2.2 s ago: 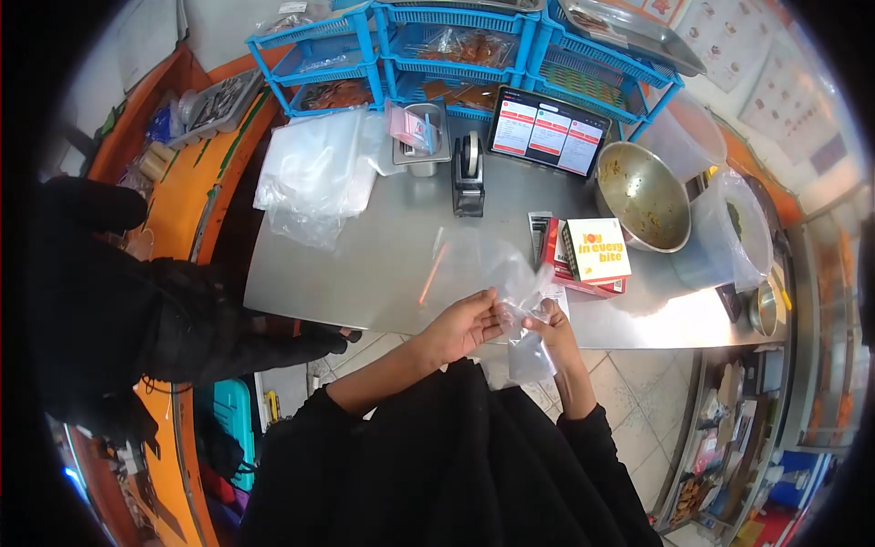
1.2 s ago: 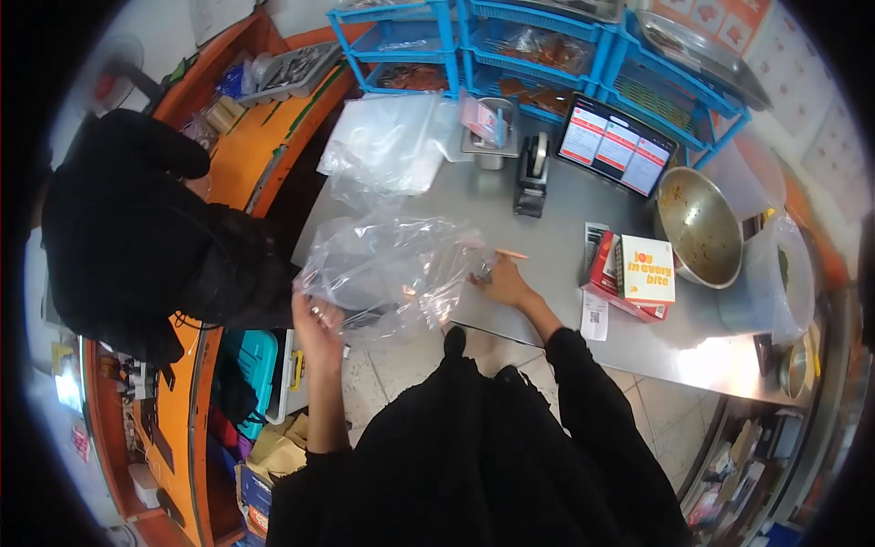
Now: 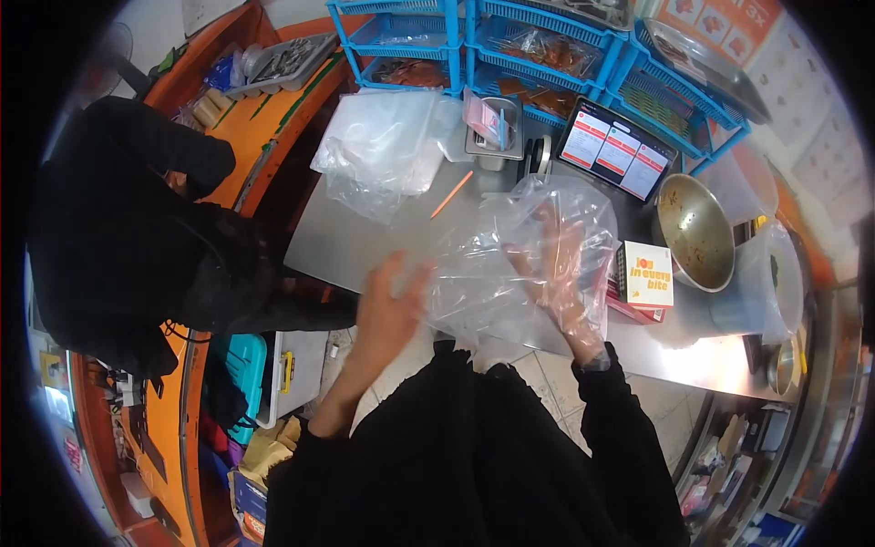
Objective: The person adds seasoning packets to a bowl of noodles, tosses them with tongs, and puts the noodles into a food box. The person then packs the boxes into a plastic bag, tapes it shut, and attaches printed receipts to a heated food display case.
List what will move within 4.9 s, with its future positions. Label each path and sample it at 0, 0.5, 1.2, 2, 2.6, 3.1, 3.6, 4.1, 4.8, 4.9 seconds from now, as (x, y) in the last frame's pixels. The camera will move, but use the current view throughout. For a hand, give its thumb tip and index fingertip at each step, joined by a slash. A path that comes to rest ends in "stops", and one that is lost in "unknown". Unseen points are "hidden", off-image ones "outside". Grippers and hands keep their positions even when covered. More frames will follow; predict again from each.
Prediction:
clear plastic bag: (520, 267) (475, 272) (504, 292) (446, 296) (485, 256) (516, 285) (508, 298) (497, 261) (366, 171) (358, 169)
red food box with rooster logo: (629, 298) (629, 298) (636, 279) (448, 252) (496, 275) (488, 277) stops
white food box with yellow lettering: (647, 273) (643, 269) (671, 330) (671, 330) (671, 330) (667, 329) (672, 324) (572, 325) (428, 241) (428, 241)
left hand: (399, 288)/(403, 249) (433, 313)/(438, 293) (454, 270)/(449, 263) (387, 252)/(403, 231) (416, 236)/(440, 190) (384, 220)/(408, 209) (342, 256)/(370, 227) (437, 276)/(450, 301) (301, 217)/(317, 222) (299, 212)/(316, 217)
right hand: (511, 252)/(544, 208) (620, 286)/(642, 254) (621, 322)/(644, 272) (436, 323)/(475, 234) (518, 314)/(514, 272) (682, 316)/(687, 308) (654, 333)/(686, 321) (604, 367)/(565, 272) (475, 86)/(496, 82) (432, 97)/(445, 98)

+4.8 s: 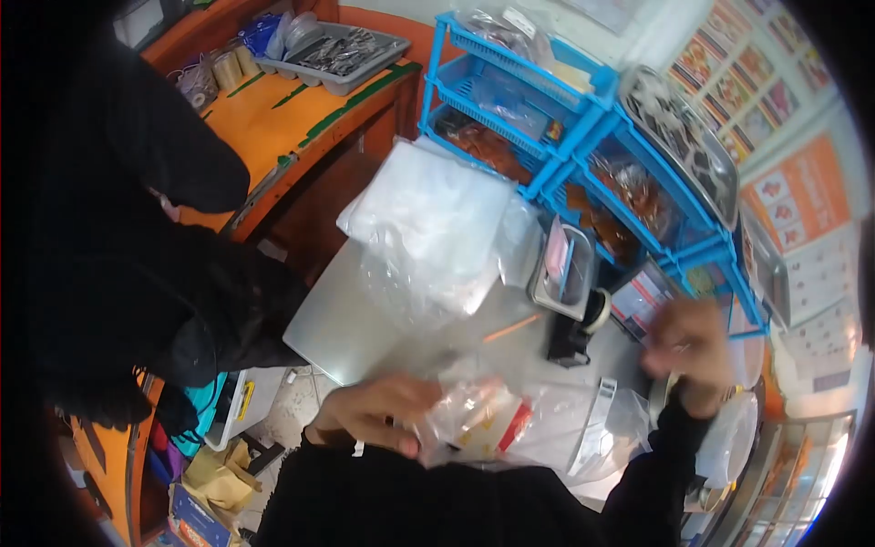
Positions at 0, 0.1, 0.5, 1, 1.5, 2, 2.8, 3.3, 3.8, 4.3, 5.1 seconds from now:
clear plastic bag: (499, 417) (476, 388) (470, 331) (474, 348) (465, 407) (509, 405) (510, 429) (504, 430) (515, 432) (533, 468) (510, 410)
red food box with rooster logo: (511, 424) (511, 424) (511, 424) (511, 424) (511, 424) (511, 424) (515, 460) (511, 429) (517, 424) (559, 454) (500, 379)
white food box with yellow lettering: (479, 417) (479, 417) (479, 417) (479, 417) (479, 417) (479, 417) (496, 459) (505, 436) (516, 425) (583, 435) (492, 383)
thin clear plastic glove: hidden hidden (522, 240) (561, 199) (547, 516) hidden hidden hidden hidden hidden hidden
left hand: (410, 460)/(421, 454) (394, 433)/(408, 430) (400, 356)/(420, 363) (421, 340)/(446, 353) (409, 349)/(431, 337) (482, 420)/(494, 359) (509, 451)/(506, 459) (510, 431)/(491, 438) (517, 428)/(513, 431) (562, 411)/(569, 378) (485, 404)/(498, 389)
right hand: (644, 358)/(660, 355) (543, 245)/(551, 246) (514, 237)/(520, 237) (595, 230)/(597, 226) (476, 489)/(470, 477) (493, 441)/(498, 407) (504, 417)/(507, 400) (606, 334)/(615, 320) (604, 330)/(615, 314) (599, 405)/(562, 390) (502, 484)/(491, 481)

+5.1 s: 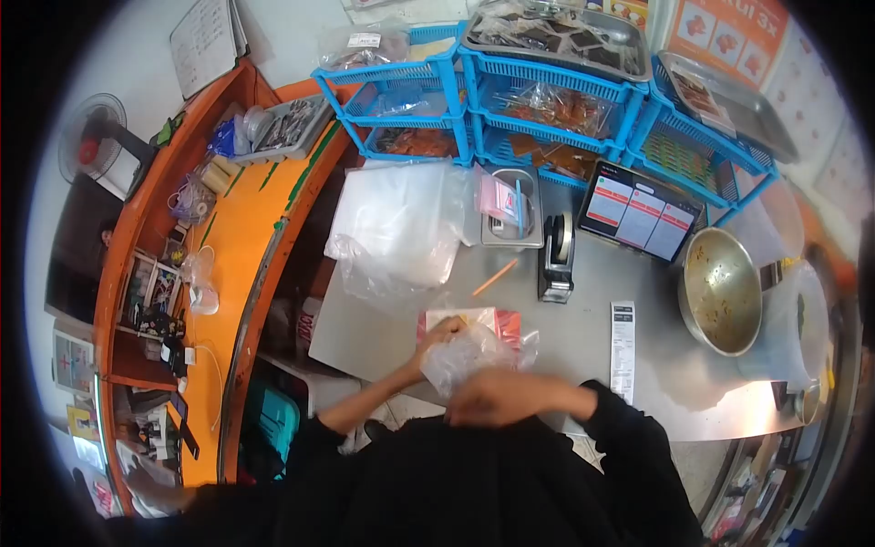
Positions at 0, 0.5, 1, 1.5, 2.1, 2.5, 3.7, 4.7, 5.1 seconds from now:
clear plastic bag: (474, 350) (473, 346) (479, 359) (477, 355) (484, 348) (492, 341) (472, 346) stops
red food box with rooster logo: (492, 332) (492, 326) (497, 331) (508, 331) stops
white food box with yellow lettering: (465, 332) (466, 331) (471, 340) (475, 335) (472, 342) (462, 350) stops
left hand: (466, 355)/(476, 338) (462, 368)/(477, 343) (473, 367)/(474, 359) (467, 369)/(469, 352) (457, 346)/(458, 331) (464, 325)/(462, 317) (452, 346)/(447, 331) stops
right hand: (463, 421)/(454, 420) (502, 227)/(504, 221) (526, 229)/(531, 226) (521, 363)/(522, 353) (479, 369)/(486, 355) (469, 359)/(460, 345) (473, 341)/(473, 329) (476, 340)/(478, 336) (476, 340)/(478, 337)

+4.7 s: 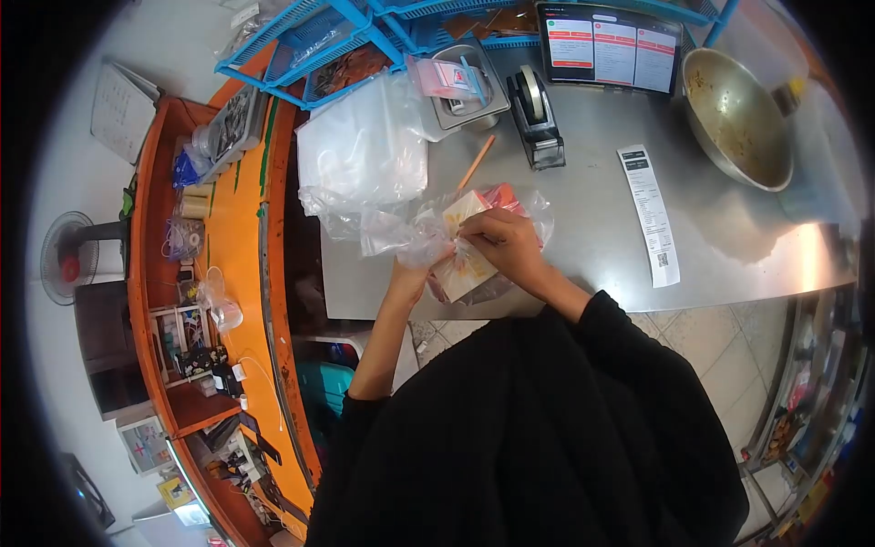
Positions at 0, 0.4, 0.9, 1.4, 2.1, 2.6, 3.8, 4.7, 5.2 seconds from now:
red food box with rooster logo: (500, 208) (501, 206) (498, 206) (500, 208) (508, 225) (502, 224) (499, 218) (500, 232) (502, 231)
long printed receipt: (649, 216) (649, 216) (649, 216) (649, 216) (650, 212) (544, 192) (507, 237) (519, 237) (521, 236)
left hand: (450, 245)/(441, 231) (448, 246)/(437, 230) (452, 250)/(436, 233) (450, 252)/(439, 237) (450, 258)/(436, 227) (485, 274)/(480, 261) (508, 277)/(510, 245) stops
right hand: (469, 234)/(469, 230) (470, 235)/(469, 231) (467, 237)/(466, 233) (466, 246)/(463, 240) (647, 193)/(654, 180) (557, 228)/(548, 190) (553, 169)/(557, 187) (470, 181)/(462, 181) (472, 191)/(464, 160)

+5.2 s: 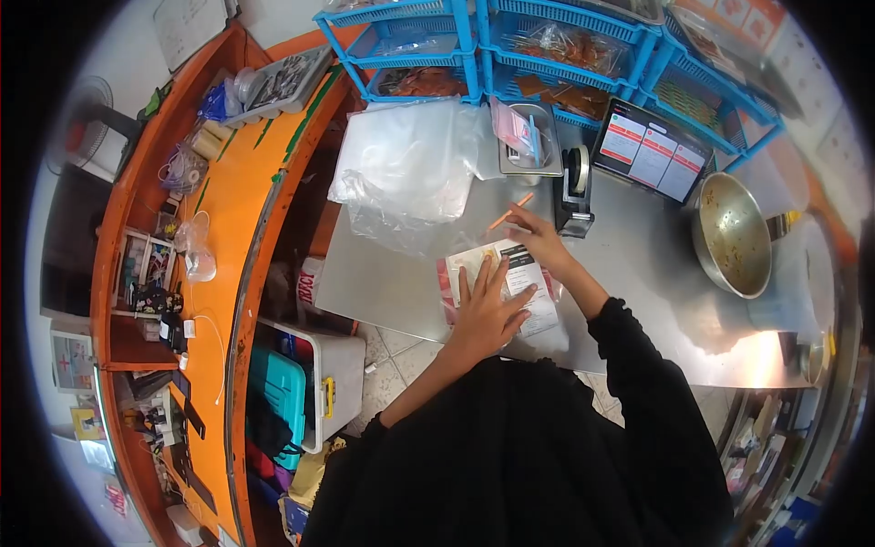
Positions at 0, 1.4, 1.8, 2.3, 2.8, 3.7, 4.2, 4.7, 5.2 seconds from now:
clear plastic bag: (498, 287) (492, 288) (492, 288) (501, 277) (503, 305) (239, 345) (210, 289) stops
red food box with rooster logo: (526, 276) (530, 262) (530, 262) (535, 257) (537, 291) (247, 358) (206, 317) stops
white food box with yellow lettering: (479, 280) (479, 277) (479, 277) (490, 274) (480, 313) (242, 336) (213, 284) stops
long printed receipt: (528, 287) (526, 302) (527, 304) (524, 305) (520, 319) (216, 318) (197, 300) stops
left hand: (527, 316)/(534, 291) (533, 344)/(529, 336) (543, 356)/(547, 353) (494, 290)/(489, 260) (480, 300)/(470, 309) (208, 338)/(222, 331) (175, 322)/(177, 322) (168, 320)/(169, 326) (185, 318)/(189, 317)
right hand: (507, 234)/(507, 205) (587, 243)/(581, 264) (560, 373)/(564, 392) (559, 376)/(561, 395) (543, 386)/(545, 388) (351, 349)/(361, 352) (255, 286)/(253, 271) (322, 272)/(319, 259) (269, 261)/(273, 253)

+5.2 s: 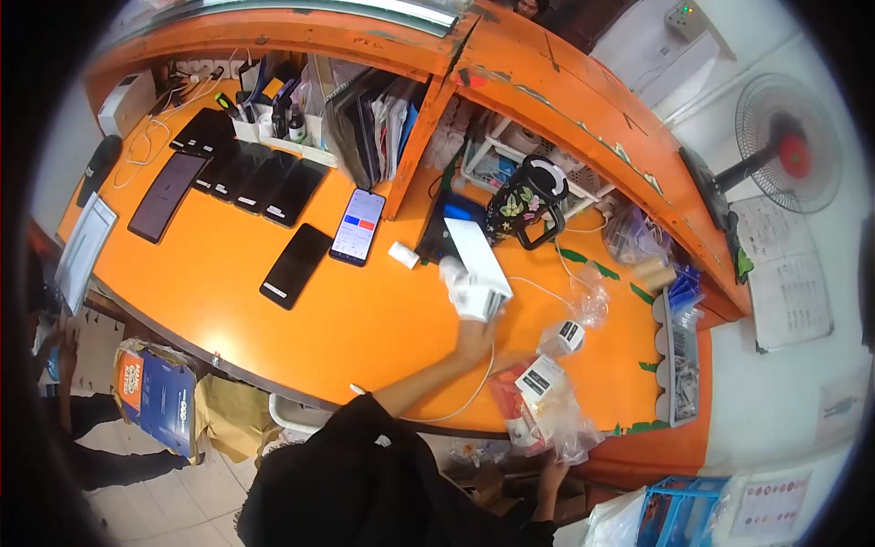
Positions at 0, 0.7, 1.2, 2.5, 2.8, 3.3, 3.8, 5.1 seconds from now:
long printed receipt: (477, 267) (462, 343) (465, 414) outside outside outside hidden hidden
curled printed receipt: hidden hidden (407, 405) (389, 399) (389, 399) hidden hidden hidden
left hand: (500, 315)/(495, 312) (453, 282)/(443, 257) (468, 389)/(457, 382) outside outside outside unknown
right hand: (552, 450)/(555, 443) (502, 392)/(501, 392) (468, 394)/(474, 392) outside outside outside unknown

